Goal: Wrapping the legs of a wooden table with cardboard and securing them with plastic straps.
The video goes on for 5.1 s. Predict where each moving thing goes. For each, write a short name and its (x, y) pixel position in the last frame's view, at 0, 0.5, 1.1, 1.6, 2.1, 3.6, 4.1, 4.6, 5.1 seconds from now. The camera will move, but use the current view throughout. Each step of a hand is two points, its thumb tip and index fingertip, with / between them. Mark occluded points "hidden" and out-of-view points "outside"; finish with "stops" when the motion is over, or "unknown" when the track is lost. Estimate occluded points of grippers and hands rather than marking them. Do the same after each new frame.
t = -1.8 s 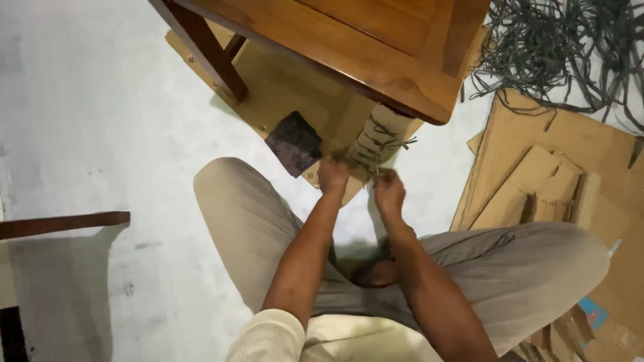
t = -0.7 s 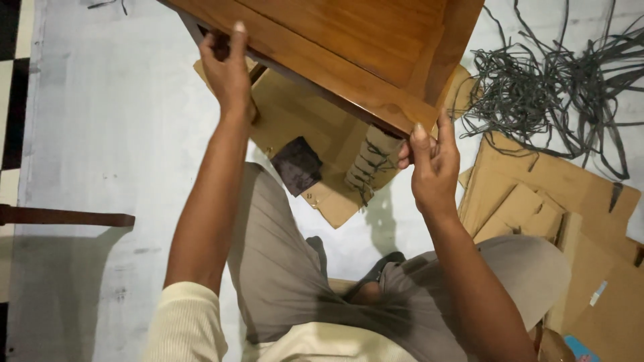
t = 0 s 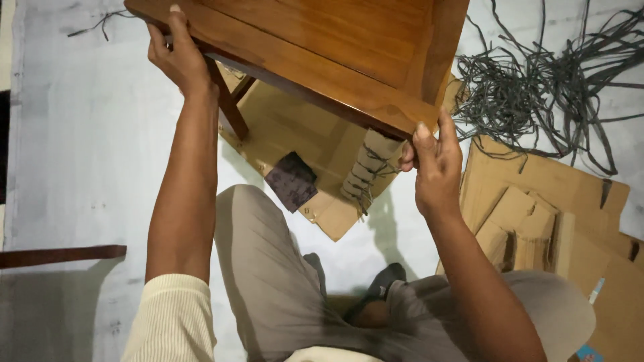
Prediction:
wooden table: (312, 50) (311, 54) (313, 45) (344, 44) (348, 46) (315, 84) stops
flat cardboard mat: (312, 139) (312, 139) (308, 118) (318, 122) (321, 137) (423, 81) stops
dark folded cloth: (291, 181) (291, 181) (294, 164) (316, 172) (338, 186) (348, 206) stops
left hand: (172, 10)/(170, 8) (165, 22)/(164, 15) (180, 17)/outside (223, 34)/(194, 25) (242, 76)/(212, 72) (407, 220)/(396, 192) (424, 231)/(428, 204) (422, 238)/(426, 199) (426, 231)/(429, 193)
right hand: (422, 130)/(438, 105) (407, 148)/(420, 117) (424, 119)/(434, 89) (473, 103)/(470, 77) (503, 91)/(496, 74) (501, 170)/(522, 134) (450, 181)/(456, 170) (411, 133)/(421, 122) (424, 130)/(423, 123)

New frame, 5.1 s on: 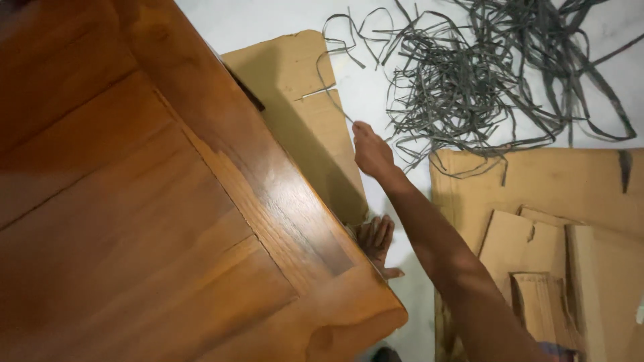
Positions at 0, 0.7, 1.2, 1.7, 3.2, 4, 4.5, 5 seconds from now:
wooden table: (151, 201) (151, 201) (151, 201) (151, 201) (129, 217) (137, 179) (86, 248) (74, 297)
flat cardboard mat: (297, 121) (297, 121) (297, 121) (297, 121) (202, 294) (205, 236) (213, 246) (184, 265)
dark folded cloth: (281, 322) (281, 322) (281, 322) (281, 322) (249, 354) (271, 280) (279, 275) (302, 274)
dark plastic strap: (323, 80) (393, 278) outside outside outside (404, 216) hidden hidden
left hand: (404, 271)/(392, 219) (382, 241)/(381, 239) (371, 315)/(377, 308) outside/(322, 357) outside outside outside outside/(37, 348)
right hand: (356, 138)/(354, 125) (399, 287)/(408, 286) (383, 342)/(374, 319) (382, 290)/(363, 290) (118, 349)/(156, 315) (199, 151)/(229, 151) unknown

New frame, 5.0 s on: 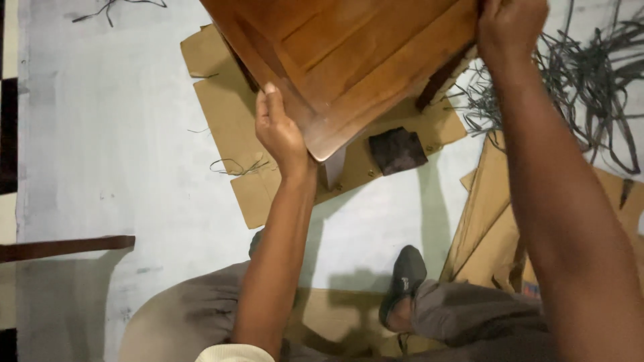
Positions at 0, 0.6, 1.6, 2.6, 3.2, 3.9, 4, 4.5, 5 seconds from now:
wooden table: (347, 50) (331, 79) stops
flat cardboard mat: (302, 131) (261, 147) stops
dark plastic strap: hidden (444, 194) (513, 234) (372, 214) (346, 216) (392, 225) (389, 223) (350, 216) (346, 225)
curved cardboard strip: (560, 288) (560, 288) (541, 278) (338, 187) (307, 178) (313, 169) (313, 169) (317, 172) (316, 173)
left hand: (269, 89)/(285, 86) (313, 177)/(310, 174) (403, 223)/(405, 223) (326, 193)/(319, 176) (303, 174)/(288, 153) (336, 164)/(311, 139) (336, 165)/(313, 139) (342, 164)/(318, 138) (338, 169)/(309, 132)

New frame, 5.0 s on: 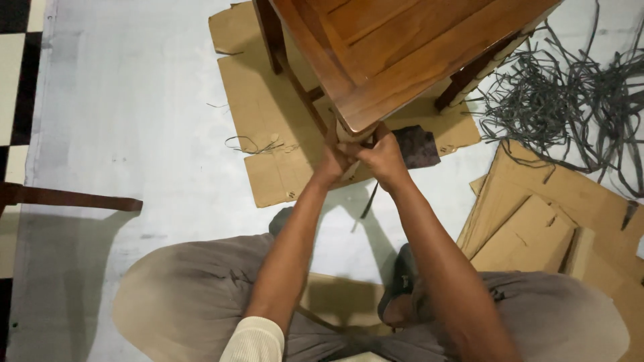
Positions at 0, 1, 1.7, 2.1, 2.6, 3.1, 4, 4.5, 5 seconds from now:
dark plastic strap: (370, 199) (348, 150) (347, 152) (351, 161) (349, 158) (353, 158) (350, 151) (353, 151) (353, 146)
left hand: (365, 148)/(341, 109) (334, 139)/(336, 133) (346, 151)/(345, 148) (354, 167)/(349, 165) (344, 167)/(344, 162) (344, 159)/(350, 164) (336, 149)/(345, 153) (344, 146)/(347, 149) (348, 156)/(352, 148)
right hand: (344, 145)/(356, 121) (347, 141)/(358, 123) (364, 152)/(362, 156) (355, 153)/(353, 154) (357, 156)/(354, 155) (364, 156)/(364, 155) (357, 157)/(358, 153) (360, 155)/(363, 156) (362, 151)/(365, 152)

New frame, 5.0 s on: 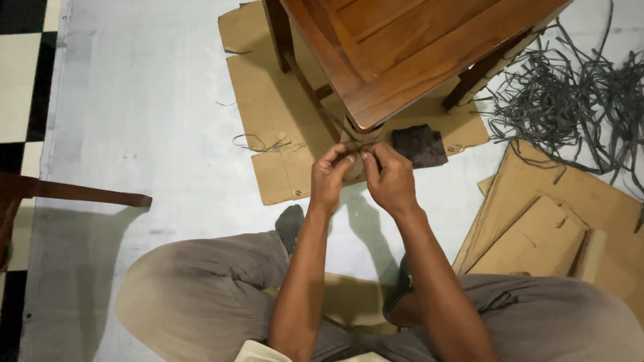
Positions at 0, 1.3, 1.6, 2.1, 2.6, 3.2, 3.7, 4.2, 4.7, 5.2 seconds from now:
left hand: (352, 157)/(356, 149) (333, 133)/(331, 138) (335, 131)/(332, 134) (357, 163)/(350, 163) (343, 148)/(349, 144) (345, 151)/(346, 143) (347, 150)/(346, 143) (347, 149)/(346, 142) (350, 152)/(349, 147) (346, 145)/(346, 145)
right hand: (366, 152)/(369, 153) (379, 143)/(381, 148) (382, 146)/(383, 155) (366, 155)/(360, 148) (363, 155)/(364, 150) (363, 153)/(367, 149) (363, 153)/(364, 147) (360, 156)/(361, 150) (358, 157)/(358, 152) (362, 157)/(364, 152)

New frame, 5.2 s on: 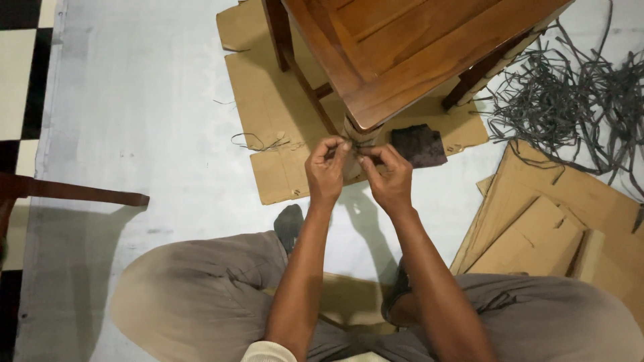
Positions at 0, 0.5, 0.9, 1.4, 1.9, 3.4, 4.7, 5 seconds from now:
dark plastic strap: hidden hidden hidden hidden (532, 165) (545, 145) (490, 133) (483, 155)
left hand: (346, 145)/(346, 144) (344, 139)/(345, 141) (350, 140)/(350, 140) (345, 156)/(347, 151) (374, 187)/(372, 184) (416, 231)/(415, 204) (425, 234)/(418, 199) (425, 231)/(417, 206)
right hand: (362, 157)/(364, 152) (363, 161)/(364, 160) (363, 164)/(364, 162) (360, 177)/(361, 171) (368, 196)/(368, 194) (537, 176)/(536, 164) (474, 159)/(474, 160) (476, 172)/(477, 170)

